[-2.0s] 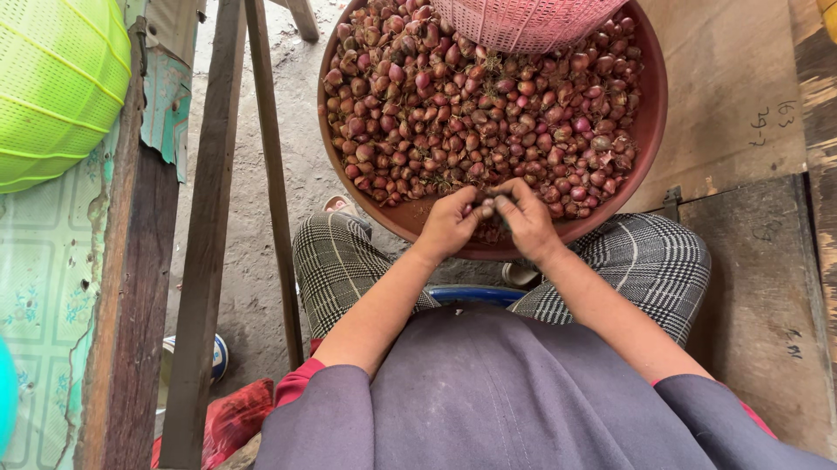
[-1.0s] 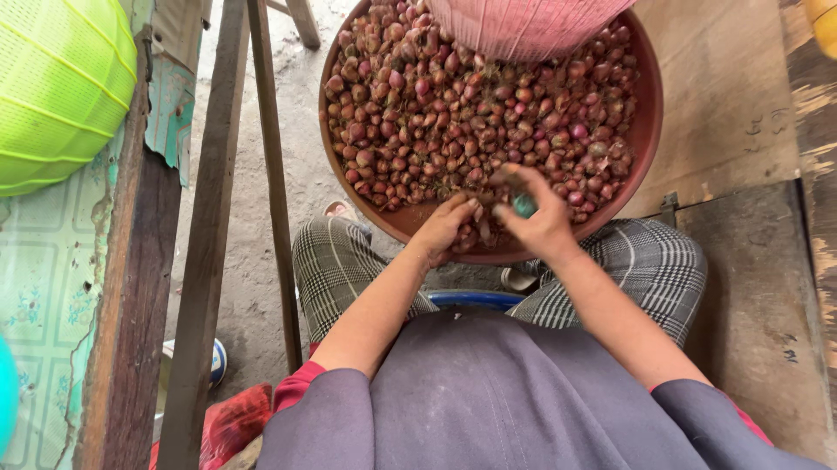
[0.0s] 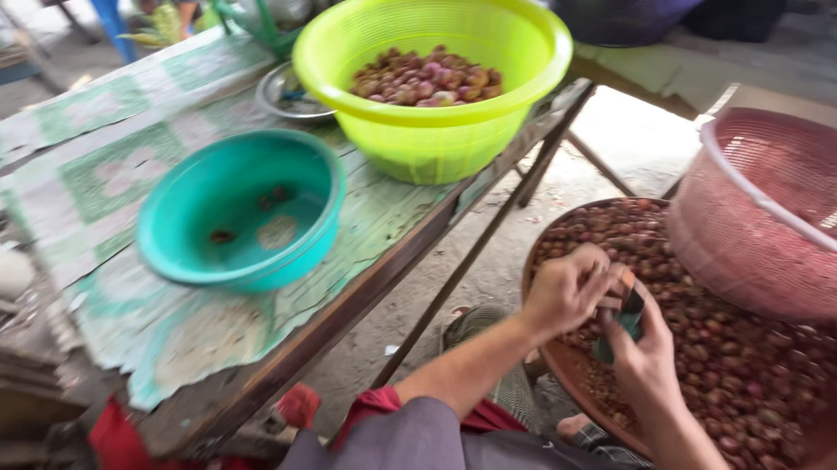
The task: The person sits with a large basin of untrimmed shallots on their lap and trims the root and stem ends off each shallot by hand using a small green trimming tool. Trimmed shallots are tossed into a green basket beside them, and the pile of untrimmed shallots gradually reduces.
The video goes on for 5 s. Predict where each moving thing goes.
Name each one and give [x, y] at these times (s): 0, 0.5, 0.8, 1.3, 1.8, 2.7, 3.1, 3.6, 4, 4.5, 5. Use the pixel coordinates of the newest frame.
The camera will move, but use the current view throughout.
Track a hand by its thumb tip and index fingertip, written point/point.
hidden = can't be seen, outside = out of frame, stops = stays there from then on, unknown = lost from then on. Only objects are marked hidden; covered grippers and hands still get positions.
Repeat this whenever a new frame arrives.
small green-handled trimming knife: [624, 322] [640, 319] [641, 350] [572, 333] [561, 325] [584, 337] [575, 334] [568, 320] [601, 342] [632, 371] [620, 374]
bunch of shallot peels: hidden hidden [633, 405] [598, 388] [593, 400] [646, 371] [813, 283] hidden hidden hidden hidden
left hand: [614, 271]/[599, 280] [564, 151]/[550, 92] [648, 358]/[651, 332] [590, 343]/[581, 334] [580, 337]/[571, 328] [603, 357]/[602, 353] [593, 355]/[583, 345] [590, 340]/[583, 334] [605, 375]/[602, 359] [596, 356]/[600, 354] [593, 351]/[597, 340]
right hand: [606, 320]/[620, 280] [617, 309]/[627, 279] [694, 355]/[715, 323] [578, 391]/[590, 367] [581, 387]/[589, 390] [678, 347]/[656, 348] outside [750, 273]/[742, 276] [617, 325]/[620, 321] [609, 360]/[615, 363] [613, 367]/[612, 351]

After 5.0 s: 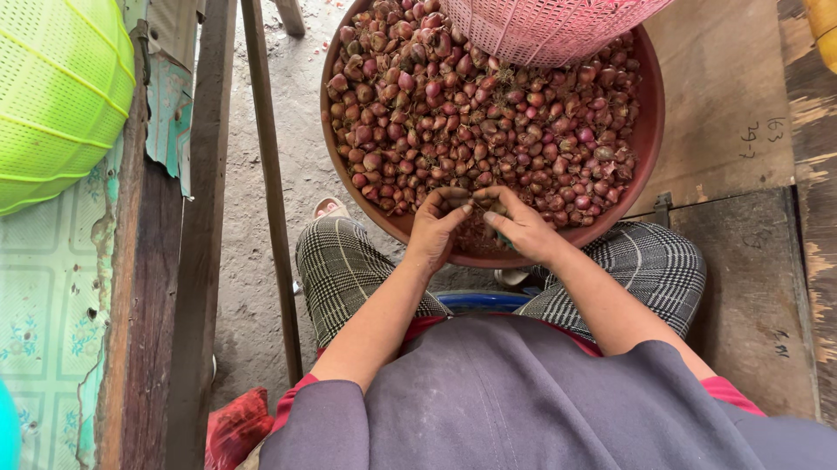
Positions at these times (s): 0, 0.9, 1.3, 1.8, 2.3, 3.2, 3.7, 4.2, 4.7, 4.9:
small green-handled trimming knife: [497, 217] [508, 201] [514, 191] [522, 196] [515, 211] [489, 221] [538, 211] [501, 202] [497, 204] [479, 209]
red shallot: [471, 202] [483, 195] [489, 191] [485, 200] [482, 208] [465, 215] hidden hidden hidden hidden
left hand: [464, 208]/[461, 193] [478, 214]/[469, 203] [488, 200]/[482, 195] [490, 218]/[486, 200] [479, 214]/[481, 205] [464, 215]/[460, 211] [465, 211]/[461, 207] [449, 195]/[450, 189] [445, 196]/[446, 190] [443, 192]/[444, 188]
right hand: [488, 216]/[480, 197] [491, 208]/[490, 197] [497, 188]/[496, 186] [500, 197]/[503, 182] [502, 215]/[500, 199] [490, 229]/[487, 211] [518, 208]/[526, 197] [487, 208]/[490, 182] [483, 215]/[481, 190] [479, 216]/[476, 193]

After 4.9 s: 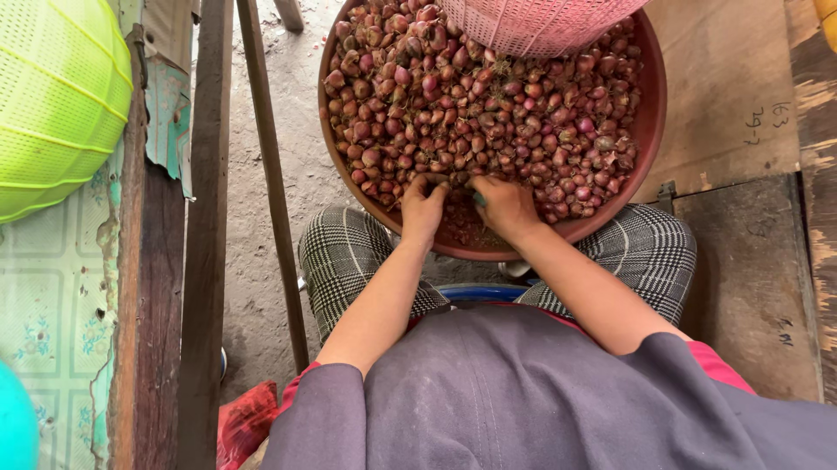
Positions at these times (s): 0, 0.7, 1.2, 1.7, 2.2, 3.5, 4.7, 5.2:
small green-handled trimming knife: [479, 198] [490, 206] [499, 211] [498, 211] [514, 215] [497, 198] [512, 199] [507, 209]
red shallot: hidden [473, 181] [474, 183] [474, 184] [475, 187] [475, 194] stops
left hand: [443, 183]/[444, 179] [464, 185]/[464, 175] [464, 186]/[465, 179] [467, 188]/[463, 181] [467, 191]/[467, 179] [473, 200]/[461, 190] [470, 198]/[470, 196] [476, 200]/[474, 189]
right hand: [478, 205]/[475, 183] [491, 184]/[484, 164] [491, 189]/[480, 174] [491, 192]/[481, 178] [502, 191]/[490, 177] [490, 202]/[485, 187] [485, 206]/[500, 159] [500, 206]/[489, 186]

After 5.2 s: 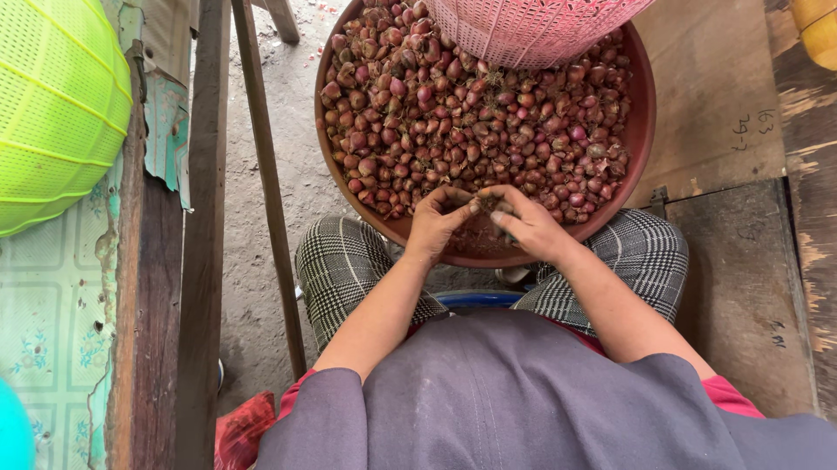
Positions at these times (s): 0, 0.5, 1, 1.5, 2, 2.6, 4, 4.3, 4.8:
small green-handled trimming knife: [504, 215] hidden hidden hidden hidden [512, 205] [515, 186] [475, 200] [503, 189]
left hand: [473, 207]/[471, 196] [474, 210]/[469, 197] [468, 206]/[465, 195] [468, 208]/[464, 191] [461, 208]/[458, 192] [470, 211]/[467, 192] [437, 197]/[436, 182] [435, 194]/[436, 186] [467, 211]/[463, 197]
right hand: [496, 212]/[485, 194] [495, 209]/[483, 194] [493, 209]/[482, 193] [490, 216]/[482, 194] [488, 208]/[477, 192] [491, 208]/[502, 170] [499, 192]/[497, 164] [466, 206]/[464, 181] [481, 195]/[484, 175]

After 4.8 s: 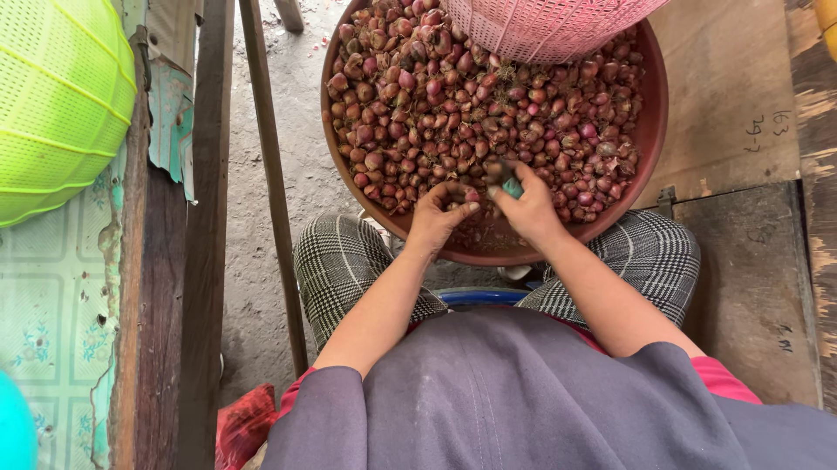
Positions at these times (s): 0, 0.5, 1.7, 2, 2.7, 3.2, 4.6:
small green-handled trimming knife: [511, 187] [508, 206] [493, 224] [511, 213] [552, 188] [525, 213] [499, 157]
left hand: [474, 207]/[470, 193] [474, 207]/[471, 196] [462, 201]/[456, 184] [462, 200]/[456, 189] [462, 202]/[459, 195] [486, 210]/[486, 207] [457, 183]/[461, 176]
right hand: [489, 192]/[492, 171] [484, 213]/[483, 180] [487, 209]/[479, 184] [489, 206]/[477, 190] [527, 192]/[526, 178] [503, 220]/[507, 189] [479, 165]/[480, 139]

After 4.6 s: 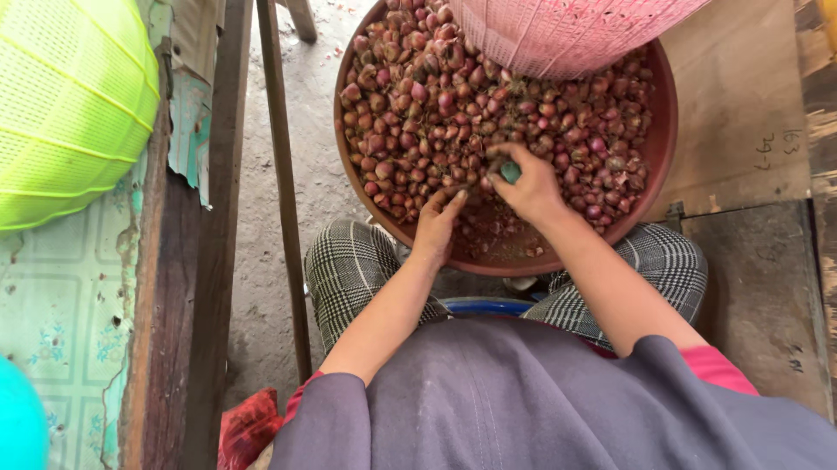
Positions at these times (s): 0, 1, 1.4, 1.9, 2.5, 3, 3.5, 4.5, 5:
small green-handled trimming knife: [509, 170] [499, 212] [500, 211] [503, 156] [513, 199] [500, 210] [502, 211] [518, 215] [501, 215]
left hand: [466, 194]/[469, 187] [483, 213]/[482, 208] [490, 218]/[486, 214] [471, 197]/[469, 198] [477, 205]/[480, 199] [481, 210]/[482, 207] [486, 212]/[485, 208] [470, 195]/[482, 198] outside/[63, 19]
right hand: [489, 177]/[490, 152] [499, 217]/[495, 198] [503, 218]/[499, 203] [500, 164]/[509, 144] [504, 202]/[498, 184] [499, 215]/[494, 203] [502, 216]/[502, 202] [501, 216]/[496, 192] [479, 220]/[473, 179]

